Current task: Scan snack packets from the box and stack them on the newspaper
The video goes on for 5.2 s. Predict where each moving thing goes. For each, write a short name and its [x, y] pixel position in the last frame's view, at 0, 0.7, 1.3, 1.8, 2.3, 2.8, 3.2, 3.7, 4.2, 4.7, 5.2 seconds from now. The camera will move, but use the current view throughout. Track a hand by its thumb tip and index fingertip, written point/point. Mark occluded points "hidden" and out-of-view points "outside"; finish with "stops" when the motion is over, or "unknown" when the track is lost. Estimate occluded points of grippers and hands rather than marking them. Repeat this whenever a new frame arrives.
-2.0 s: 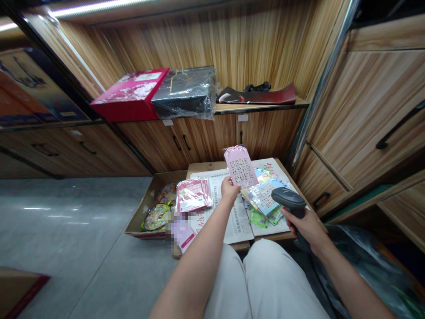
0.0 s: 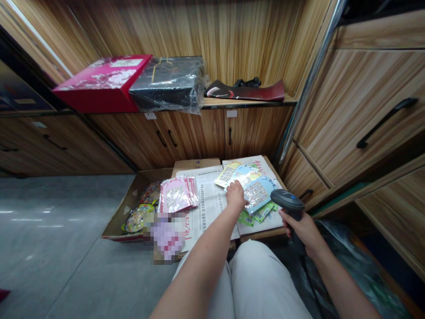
black barcode scanner: [290, 204] [285, 203] [275, 202] [270, 199] [282, 206] [280, 208] [283, 208] [289, 207] [287, 209] [280, 205] [272, 203]
light blue packet: [257, 192] [247, 174] [234, 170] [235, 168] [186, 181] [175, 197] stops
yellow packet: hidden [246, 192] [246, 192] [246, 192] [246, 192] [246, 192] [246, 192] [246, 192] [249, 189] [235, 176] [233, 172]
left hand: [249, 204]/[240, 186] [243, 186]/[235, 184] [234, 190]/[227, 186] [237, 187]/[227, 185] [187, 195]/[178, 191] [180, 213]/[180, 205] [190, 208]/[191, 200] [242, 201]/[234, 188] [237, 200]/[233, 191] [236, 192]/[229, 189] [235, 192]/[231, 185]
right hand: [278, 209]/[282, 215] [273, 210]/[277, 214] [262, 210]/[270, 216] [258, 208]/[266, 212] [267, 214]/[274, 218] [265, 218]/[273, 221] [269, 218]/[275, 221] [276, 214]/[281, 219] [276, 215]/[280, 220] [267, 213]/[271, 215] [260, 210]/[267, 217]

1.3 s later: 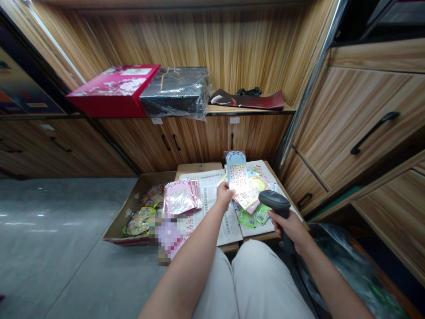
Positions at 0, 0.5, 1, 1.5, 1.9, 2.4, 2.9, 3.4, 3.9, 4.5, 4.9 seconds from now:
black barcode scanner: [277, 204] [272, 201] [284, 207] [282, 209] [285, 209] [290, 208] [289, 210] [282, 206] [275, 204] [272, 203] [280, 208]
light blue packet: [237, 173] [238, 171] [190, 183] [178, 199] stops
yellow packet: [254, 190] [254, 190] [254, 190] [254, 190] [254, 190] [254, 190] [253, 191] [241, 178] [237, 175] [238, 174] [202, 178]
left hand: [237, 193]/[230, 188] [240, 189]/[230, 187] [191, 197]/[183, 193] [184, 215]/[184, 206] [195, 209]/[195, 202] [244, 204]/[237, 190] [240, 203]/[235, 193] [239, 195]/[233, 191] [238, 195]/[234, 188] [239, 194]/[234, 189] [205, 190]/[199, 186]
right hand: [265, 211]/[272, 217] [262, 209]/[268, 214] [270, 215]/[276, 219] [268, 218]/[275, 221] [271, 219]/[277, 222] [278, 215]/[282, 220] [278, 216]/[282, 221] [270, 214]/[273, 216] [263, 211]/[270, 217] [262, 212]/[269, 216] [266, 217]/[274, 221]

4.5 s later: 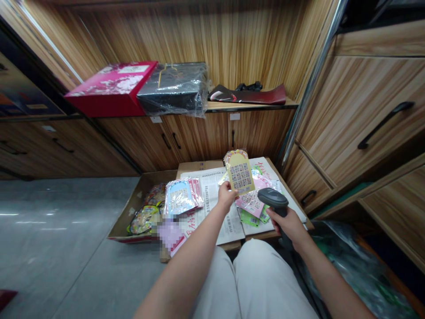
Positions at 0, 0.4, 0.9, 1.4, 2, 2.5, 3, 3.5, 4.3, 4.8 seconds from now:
black barcode scanner: [275, 201] [283, 206] [287, 209] [288, 209] [292, 205] [291, 205] [283, 207] [282, 206] [289, 211] [287, 212]
yellow packet: [239, 172] [203, 176] [180, 198] [179, 196] [179, 196] [179, 196] [179, 196] [179, 196] hidden hidden
pink packet: [254, 197] [254, 197] [254, 197] [254, 197] [254, 197] [255, 189] [241, 172] [242, 172] [183, 192] [178, 199]
left hand: [241, 192]/[235, 187] [206, 189]/[200, 185] [171, 215]/[171, 204] [184, 213]/[188, 203] [247, 206]/[235, 191] [250, 197]/[244, 194] [238, 191]/[238, 186] [238, 191]/[238, 185] [178, 203]/[175, 199] [176, 219]/[184, 206]
right hand: [264, 210]/[271, 214] [269, 215]/[277, 219] [271, 222]/[280, 223] [275, 219]/[281, 221] [280, 214]/[283, 218] [278, 214]/[283, 217] [270, 216]/[278, 220] [270, 213]/[277, 219] [273, 223]/[280, 223] [273, 221]/[279, 224]

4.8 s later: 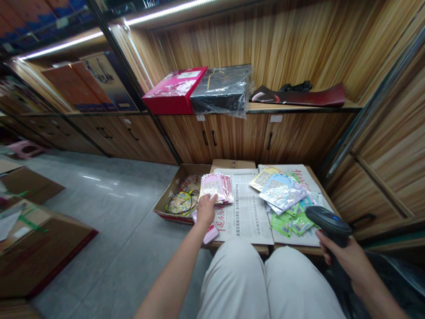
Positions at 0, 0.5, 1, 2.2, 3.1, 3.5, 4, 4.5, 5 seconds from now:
black barcode scanner: [331, 225] [334, 223] [338, 223] [331, 221] [318, 212] [311, 208] [311, 208] [324, 217] [331, 222]
light blue packet: [280, 191] [280, 191] [280, 191] [278, 186] [276, 173] [276, 173] [280, 173] [267, 174] [265, 172]
left hand: [209, 205]/[216, 196] [234, 191]/[238, 187] [272, 198]/[260, 185] [273, 191]/[263, 188] [273, 191]/[263, 187] [274, 191]/[264, 187] [277, 192]/[267, 188] [264, 192]/[256, 189] [266, 190]/[257, 187]
right hand: [313, 230]/[319, 236] [316, 228]/[321, 235] [321, 227]/[326, 235] [315, 225]/[318, 232] [303, 217]/[312, 225] [298, 213]/[306, 222] [298, 214]/[304, 221] [309, 223]/[316, 233] [315, 229]/[323, 239]

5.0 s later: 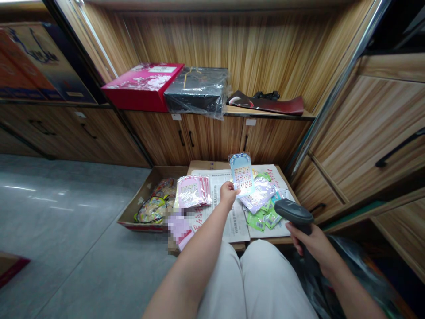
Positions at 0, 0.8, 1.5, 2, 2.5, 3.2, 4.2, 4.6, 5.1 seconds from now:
black barcode scanner: [296, 215] [287, 209] [289, 210] [305, 220] [306, 219] [307, 217] [299, 211] [293, 209] [295, 209]
light blue packet: [242, 174] [254, 175] [252, 175] [195, 183] [189, 193] [191, 190] stops
lavender packet: [258, 193] [258, 193] [258, 193] [258, 193] [258, 193] [258, 193] [260, 179] [259, 174] [255, 177]
left hand: [242, 192]/[234, 189] [252, 193]/[243, 190] [249, 192]/[241, 188] [192, 193]/[188, 189] [182, 209]/[190, 199] [236, 196]/[234, 190] [260, 195]/[256, 188] [257, 192]/[255, 186] [255, 190]/[249, 183]
right hand: [284, 223]/[290, 232] [275, 214]/[280, 220] [277, 215]/[282, 221] [288, 229]/[295, 232] unknown

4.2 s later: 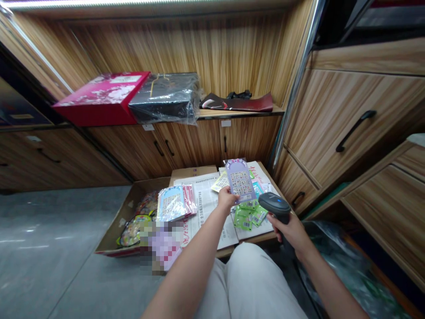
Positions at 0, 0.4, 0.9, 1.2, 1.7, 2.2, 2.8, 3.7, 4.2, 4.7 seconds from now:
black barcode scanner: [277, 207] [272, 206] [274, 207] [278, 211] [282, 217] [282, 218] [279, 214] [279, 212] [268, 213] [269, 210]
lavender packet: [240, 181] [238, 177] [235, 179] [216, 175] [166, 206] [172, 205] stops
yellow packet: [220, 183] [220, 183] [220, 183] [220, 183] [220, 183] [220, 183] [220, 183] [227, 181] [228, 178] [232, 178]
left hand: [242, 197]/[238, 190] [240, 194]/[237, 188] [237, 192]/[231, 186] [218, 185]/[212, 181] [156, 218]/[154, 214] [160, 224]/[157, 222] [202, 196]/[199, 190] [224, 188]/[217, 186] [228, 197]/[222, 194] [229, 199]/[226, 194]
right hand: [264, 216]/[270, 219] [261, 214]/[269, 220] [262, 214]/[268, 218] [266, 219]/[272, 224] [268, 228]/[276, 231] [269, 228]/[277, 234] [267, 222]/[274, 229] [268, 220]/[272, 226] [258, 221]/[263, 226] [258, 216]/[265, 224]

